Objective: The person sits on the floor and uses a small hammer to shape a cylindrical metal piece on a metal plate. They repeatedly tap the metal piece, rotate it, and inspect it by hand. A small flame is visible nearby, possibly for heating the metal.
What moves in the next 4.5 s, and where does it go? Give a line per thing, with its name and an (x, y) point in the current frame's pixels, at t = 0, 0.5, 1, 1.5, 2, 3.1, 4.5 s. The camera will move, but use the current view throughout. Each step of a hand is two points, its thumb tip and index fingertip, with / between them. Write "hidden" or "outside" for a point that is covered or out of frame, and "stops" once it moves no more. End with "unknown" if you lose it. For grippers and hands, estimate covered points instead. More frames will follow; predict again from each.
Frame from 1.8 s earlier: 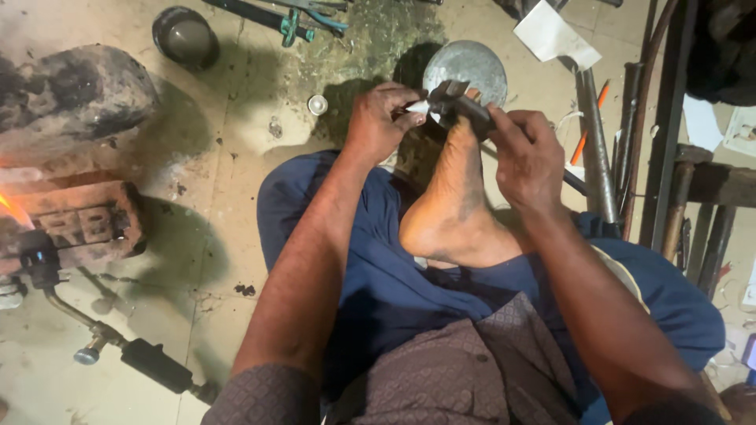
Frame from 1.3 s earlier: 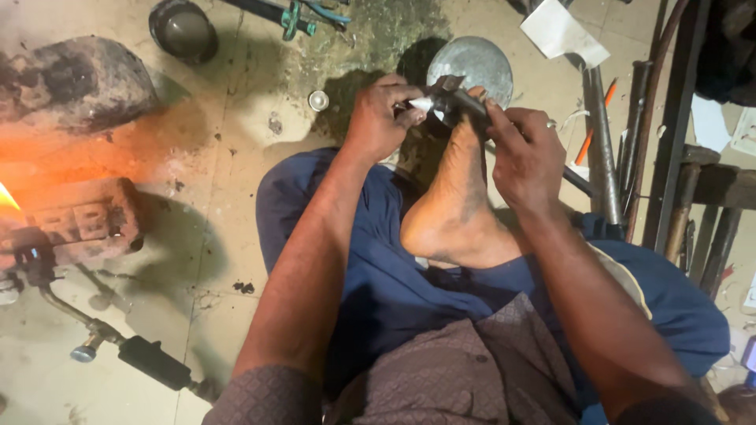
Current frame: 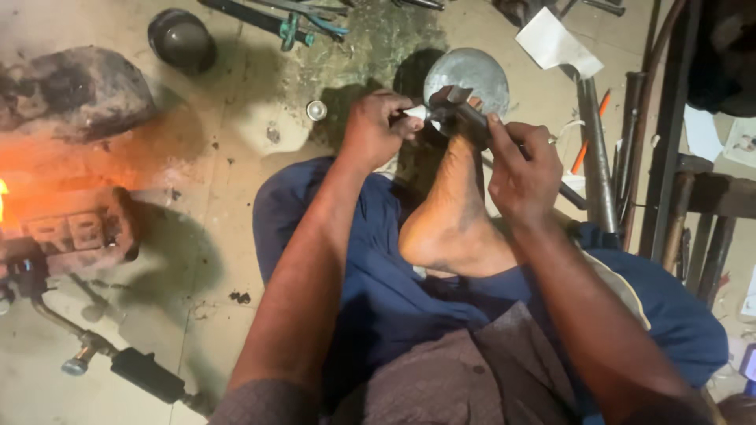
left hand: (417, 123)/(412, 106) (422, 127)/(424, 102) (424, 123)/(420, 115) (424, 122)/(425, 92) (423, 121)/(422, 106) stops

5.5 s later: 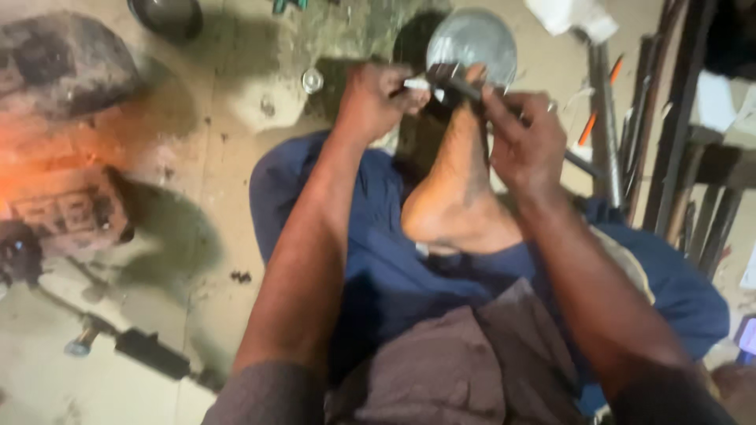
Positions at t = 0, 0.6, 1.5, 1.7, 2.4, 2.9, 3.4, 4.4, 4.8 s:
left hand: (424, 91)/(421, 81) (417, 92)/(423, 82) (421, 93)/(423, 77) (421, 92)/(425, 80) (424, 93)/(417, 97) (423, 97)/(427, 70) (418, 97)/(425, 77) (423, 99)/(428, 58) (423, 94)/(415, 68)

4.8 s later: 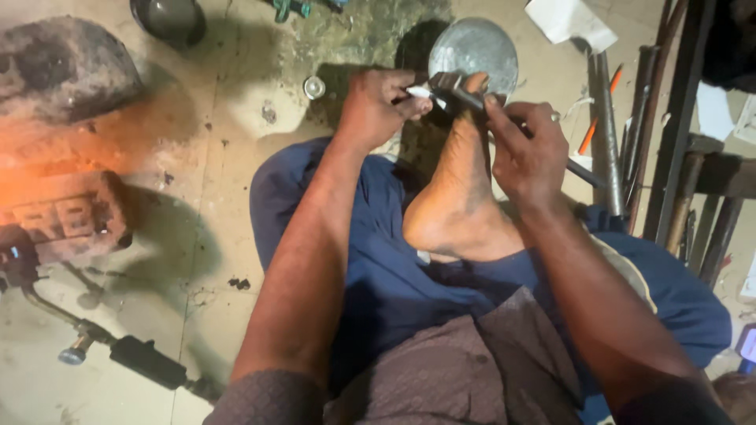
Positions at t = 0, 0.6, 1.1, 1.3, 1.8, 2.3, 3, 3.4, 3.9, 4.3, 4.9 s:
small hammer: (491, 111) (489, 112) (497, 108) (493, 107) (491, 110) (495, 108) (490, 109) (496, 107) (536, 105) (556, 107) (525, 123)
small silver metal cone: (418, 91) (419, 93) (422, 90) (421, 88) (420, 89) (420, 90) (419, 92) (421, 91) (413, 81) (396, 72) (398, 98)
ball-tipped steel punch: hidden hidden hidden hidden hidden hidden hidden hidden (443, 51) (430, 49) (408, 68)
left hand: (424, 101)/(416, 76) (428, 107)/(426, 74) (420, 100)/(424, 84) (419, 99)/(424, 93) (422, 100)/(421, 90) (418, 99)/(419, 79) (422, 102)/(431, 76) (419, 99)/(426, 88) (419, 89)/(421, 69) (405, 79)/(408, 62) (391, 109)/(396, 73)
right hand: (503, 126)/(490, 99) (498, 126)/(482, 101) (506, 121)/(495, 97) (506, 123)/(494, 98) (500, 123)/(487, 101) (507, 119)/(494, 95) (495, 124)/(483, 100) (506, 123)/(491, 97) (537, 115)/(544, 94) (554, 119)/(565, 95) (537, 130)/(537, 118)

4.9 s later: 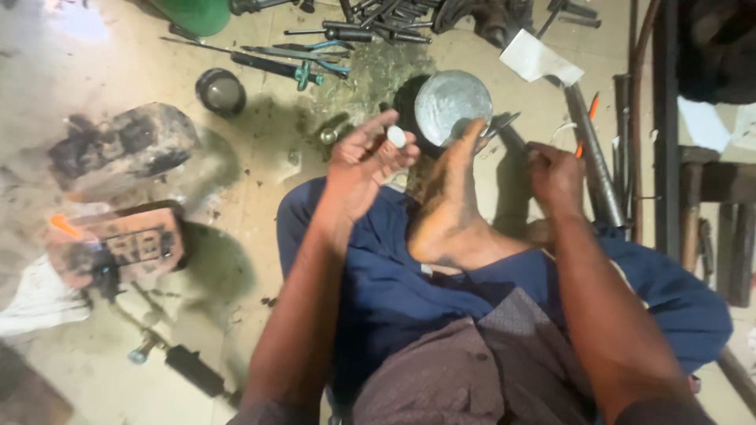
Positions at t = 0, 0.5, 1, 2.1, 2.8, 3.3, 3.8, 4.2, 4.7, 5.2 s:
small hammer: (523, 151) (536, 163) stops
small silver metal cone: (396, 137) (466, 237) (511, 273) (534, 256) (529, 252) (533, 257) (531, 257) (531, 244) (523, 165) (523, 165)
ball-tipped steel punch: (401, 112) (377, 127) stops
left hand: (390, 146)/(393, 118) (468, 245)/(486, 221) (531, 291)/(559, 229) (536, 271)/(548, 271) (534, 266)/(547, 269) (538, 274)/(542, 247) (542, 279)/(550, 246) (532, 262)/(545, 254) (475, 246)/(484, 239) (397, 213)/(393, 188)
right hand: (534, 156)/(534, 145) (555, 204)/(574, 170) (535, 314)/(576, 305) (558, 297)/(596, 266) (570, 286)/(577, 260) (565, 284)/(571, 260) (573, 285)/(566, 265) (566, 280)/(579, 254) (509, 244)/(504, 228) (487, 219)/(490, 209)

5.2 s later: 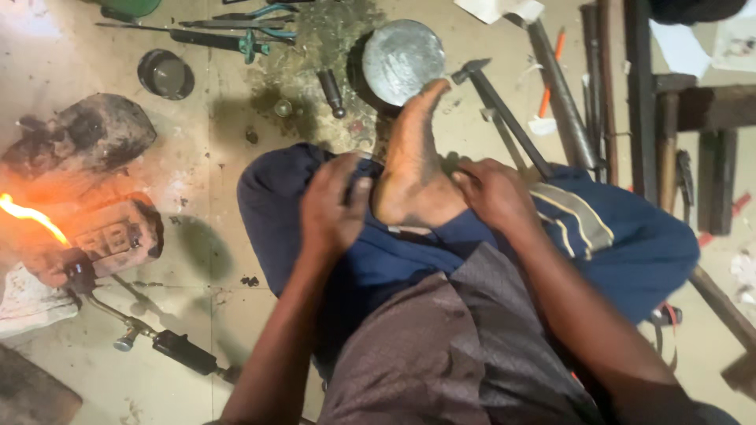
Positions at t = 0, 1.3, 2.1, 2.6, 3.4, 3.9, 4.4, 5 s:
small hammer: (502, 111) (462, 118) (500, 80) stops
small silver metal cone: (487, 114) (487, 114) (487, 114) (487, 114) (487, 114) (487, 114) (487, 114) (478, 93)
grey whetstone: hidden hidden hidden hidden outside outside outside (414, 81)
left hand: (361, 179)/(352, 154) (318, 247)/(291, 218) (416, 124)/(411, 79) (418, 98)/(395, 44) (418, 100)/(399, 40) (415, 99)/(397, 44) (430, 73)/(400, 21) (338, 146)/(283, 115)
right hand: (460, 176)/(464, 166) (455, 158)/(466, 139) (519, 120)/(518, 113) outside outside outside outside (473, 94)/(484, 69)

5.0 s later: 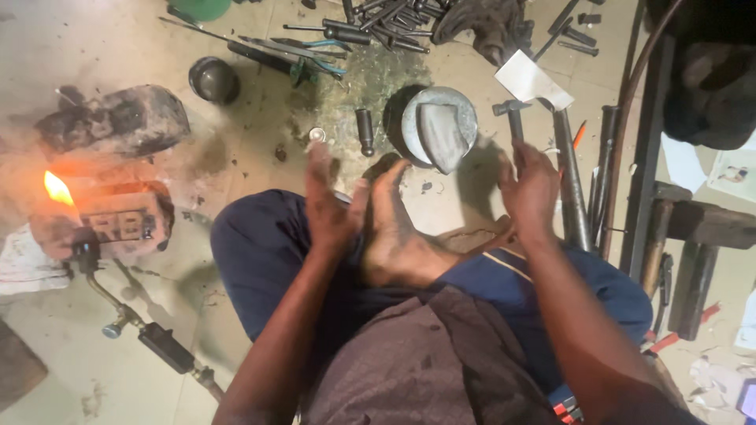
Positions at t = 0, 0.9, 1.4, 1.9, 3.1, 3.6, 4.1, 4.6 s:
small silver metal cone: (500, 166) (493, 131) (524, 182) (450, 145) hidden hidden hidden (439, 131)
left hand: (359, 182)/(316, 143) (463, 172)/(440, 124) (456, 168)/(443, 132) (455, 185)/(420, 102) (297, 63)/(300, 46) (323, 68)/(317, 53) (447, 151)/(429, 83) (461, 189)/(438, 86)
right hand: (492, 160)/(507, 141) (495, 133)/(498, 125) (525, 181)/(525, 175) (465, 143)/(470, 134) (344, 184)/(337, 176) (329, 200)/(322, 194) (473, 147)/(467, 124) (463, 147)/(465, 121)

